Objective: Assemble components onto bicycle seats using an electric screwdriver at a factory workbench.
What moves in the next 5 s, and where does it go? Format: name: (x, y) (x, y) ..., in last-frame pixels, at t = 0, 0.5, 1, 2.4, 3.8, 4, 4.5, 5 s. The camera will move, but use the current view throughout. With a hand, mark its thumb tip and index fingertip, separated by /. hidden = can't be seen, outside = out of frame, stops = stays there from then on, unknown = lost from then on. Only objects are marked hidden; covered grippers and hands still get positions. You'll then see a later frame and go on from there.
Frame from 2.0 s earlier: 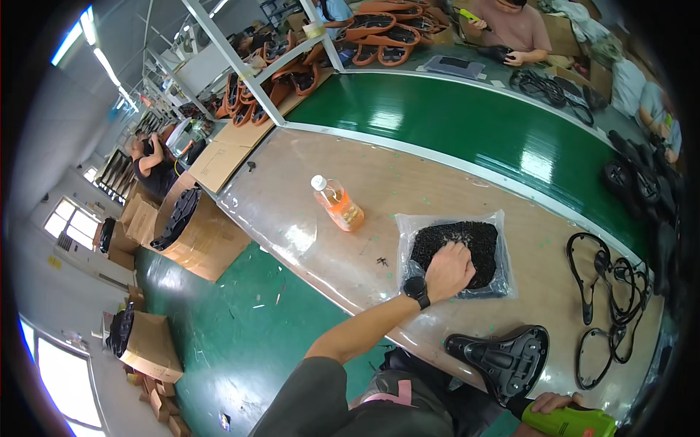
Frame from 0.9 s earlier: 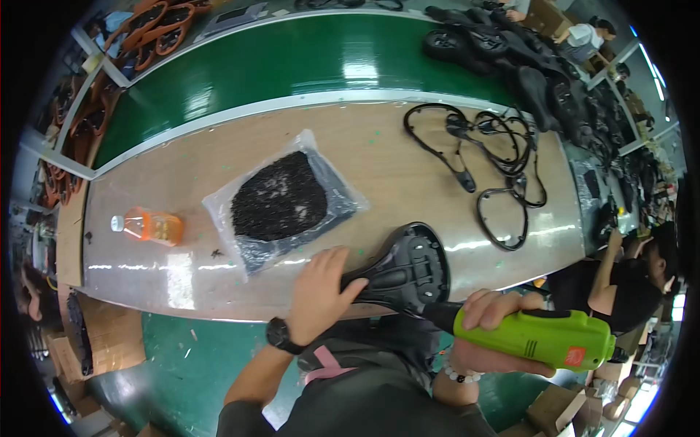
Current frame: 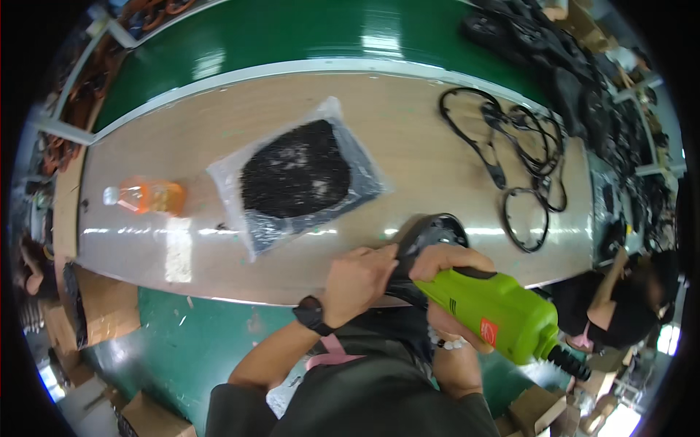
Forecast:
green electric screwdriver: (487, 309) (479, 247) (478, 228) (553, 273) (558, 341) (550, 339) (522, 354) (508, 356)
black bicycle seat with trim: (421, 251) (429, 275) (443, 268) (440, 279) (436, 271) (438, 273) (432, 268) (432, 269)
left hand: (396, 267)/(399, 252) (413, 260)/(412, 245) (421, 252)/(418, 231) (444, 274)/(438, 262) (408, 267)/(407, 246) (409, 269)/(406, 247) (412, 308)/(402, 295) (409, 311)/(400, 302)
right hand: (467, 337)/(447, 256) (500, 280)/(453, 216) (514, 249)/(468, 188) (591, 314)/(554, 227) (587, 370)/(569, 309) (571, 377)/(552, 306) (508, 352)/(509, 325) (515, 391)/(487, 327)

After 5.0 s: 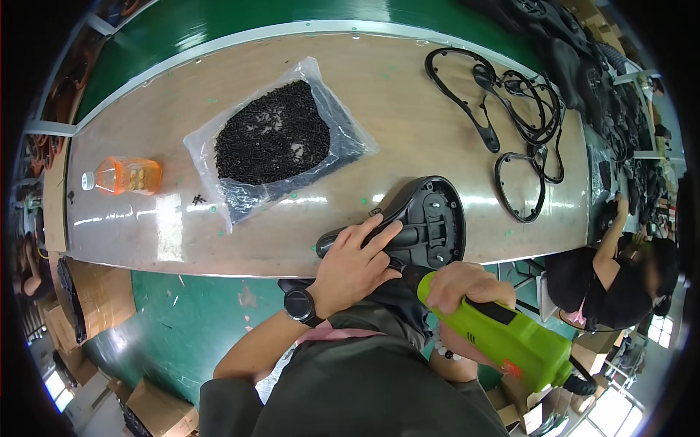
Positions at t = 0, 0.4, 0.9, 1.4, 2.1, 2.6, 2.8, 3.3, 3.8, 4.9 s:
green electric screwdriver: (495, 331) (470, 328) (485, 296) (504, 306) (541, 323) (500, 340) (487, 337) (477, 319) (471, 340) (500, 263)
black bicycle seat with trim: (409, 229) (401, 225) (412, 234) (415, 225) (423, 230) (418, 228) (413, 224) (410, 222) (409, 219) (386, 239)
left hand: (388, 276)/(377, 266) (387, 271)/(374, 259) (405, 276)/(400, 256) (393, 275)/(374, 261) (381, 274)/(366, 260) (384, 275)/(372, 257) (387, 274)/(374, 258) (383, 268)/(376, 255) (390, 270)/(389, 250) (267, 143)/(264, 139)
right hand: (505, 372)/(470, 295) (418, 311)/(421, 281) (481, 290)/(472, 266) (515, 343)/(471, 262) (563, 336)/(531, 305) (478, 337)/(479, 310) (461, 336)/(464, 307) (439, 301)/(443, 285) (452, 346)/(421, 307) (504, 286)/(485, 200)

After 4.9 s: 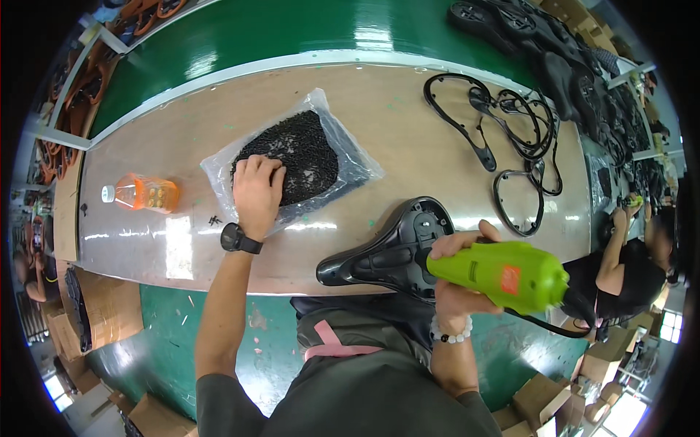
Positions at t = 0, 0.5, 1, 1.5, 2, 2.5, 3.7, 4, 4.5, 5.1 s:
green electric screwdriver: (498, 273) (520, 324) (521, 313) (512, 296) (485, 283) (462, 288) (490, 212) (483, 220) (484, 208) (454, 185)
black bicycle seat with trim: (394, 256) (410, 244) (414, 244) (412, 245) (406, 233) (399, 230) (396, 249) (393, 251) (391, 258) (390, 264)
left hand: (282, 169)/(279, 166) (391, 279)/(396, 272) (392, 278)/(397, 269) (388, 257)/(379, 228) (380, 258)/(380, 234) (382, 258)/(381, 234) (383, 254)/(376, 245) (383, 254)/(376, 244) (370, 259)/(370, 247) (357, 267)/(362, 253)
right hand: (502, 293)/(482, 217) (531, 380)/(508, 278) (537, 379)/(514, 264) (520, 361)/(494, 251) (484, 356)/(445, 235) (412, 275)/(400, 239) (553, 241)/(464, 189) (538, 258)/(436, 206) (543, 230)/(448, 169) (509, 210)/(402, 165)

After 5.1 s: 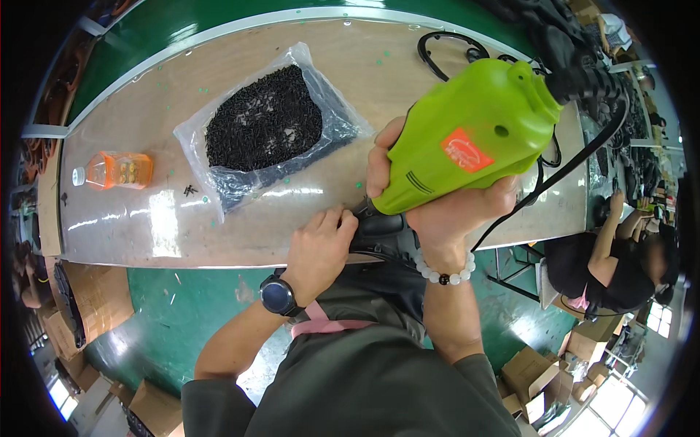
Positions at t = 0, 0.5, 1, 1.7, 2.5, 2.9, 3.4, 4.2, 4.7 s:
green electric screwdriver: (459, 137) (447, 182) (482, 236) (456, 312) (384, 310) (501, 328) (459, 191) (472, 189) (506, 212)
black bicycle seat with trim: (381, 232) (375, 236) (372, 230) (361, 216) (371, 215) (386, 218) (392, 216) (399, 207) (403, 208)
left hand: (343, 235)/(348, 220) (350, 228)/(349, 220) (235, 145)/(222, 142) (348, 249)/(342, 236) (334, 259)/(326, 224) (337, 259)/(327, 218) (245, 134)/(239, 130) (311, 157)/(311, 162) (369, 246)/(364, 241)
right hand: (529, 169)/(395, 115) (427, 212)/(396, 177) (529, 303)/(447, 176) (396, 312)/(419, 240) (344, 338)/(325, 250) (484, 341)/(455, 222) (442, 209)/(453, 194) (456, 207)/(453, 201) (505, 204)/(492, 196)

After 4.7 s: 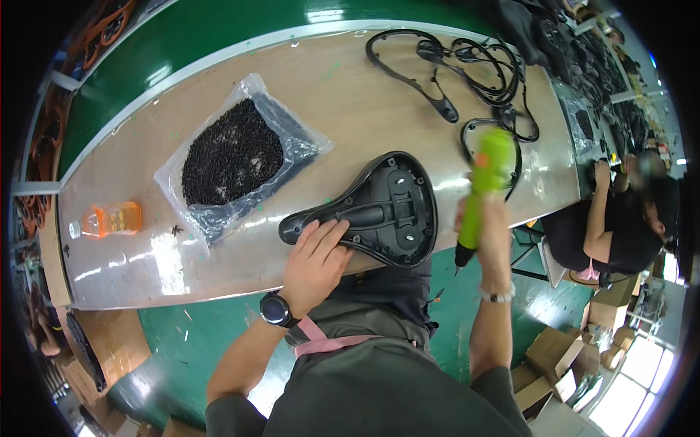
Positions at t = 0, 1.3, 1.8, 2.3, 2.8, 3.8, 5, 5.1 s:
green electric screwdriver: (482, 197) (402, 300) (448, 336) (470, 365) (484, 199) (453, 220) (603, 129) (566, 131)
black bicycle seat with trim: (372, 214) (368, 207) (373, 206) (375, 206) (387, 204) (382, 224) (632, 85) hidden
left hand: (349, 257)/(342, 253) (362, 252)/(356, 251) (371, 250)/(361, 247) (387, 294)/(387, 275) (338, 242)/(321, 194) (336, 265)/(322, 219) (224, 187)/(213, 175) (265, 195)/(255, 180)
right hand: (477, 189)/(466, 184) (371, 297)/(365, 257) (426, 376)/(394, 293) (453, 401)/(430, 338) (483, 178)/(470, 183) (433, 228)/(437, 216) (612, 114)/(598, 114) (580, 110)/(561, 110)

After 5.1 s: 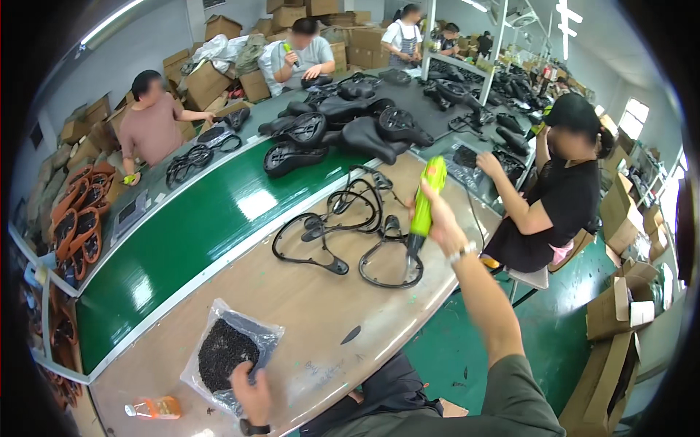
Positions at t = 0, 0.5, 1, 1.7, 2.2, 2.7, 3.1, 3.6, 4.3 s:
green electric screwdriver: (427, 205) (457, 269) (468, 279) (457, 270) (456, 290) (395, 336) (398, 325) (402, 325) (392, 333)
black bicycle seat: (300, 128) (300, 128) (304, 131) (211, 228) (242, 301) (335, 359) stops
black bicycle seat: (292, 158) (292, 158) (297, 158) (205, 272) (200, 326) stops
black plastic seat trim ring: (306, 243) (306, 243) (306, 243) (306, 243) (306, 243) (306, 243) (306, 243) (272, 286) (334, 355)
left hand: (260, 375)/(249, 367) (284, 246)/(266, 216) (295, 167)/(295, 143) (218, 277)/(206, 263) (256, 346)/(240, 335) (326, 397)/(292, 367) (337, 323)/(321, 296) (243, 317)/(238, 302) (285, 394)/(274, 385)
right hand: (424, 181)/(415, 194) (468, 253)/(449, 257) (482, 268)/(458, 276) (467, 255)/(449, 259) (462, 275)/(441, 279) (383, 335)/(378, 331) (390, 322)/(383, 322) (396, 321)/(385, 324) (377, 346)/(380, 340)

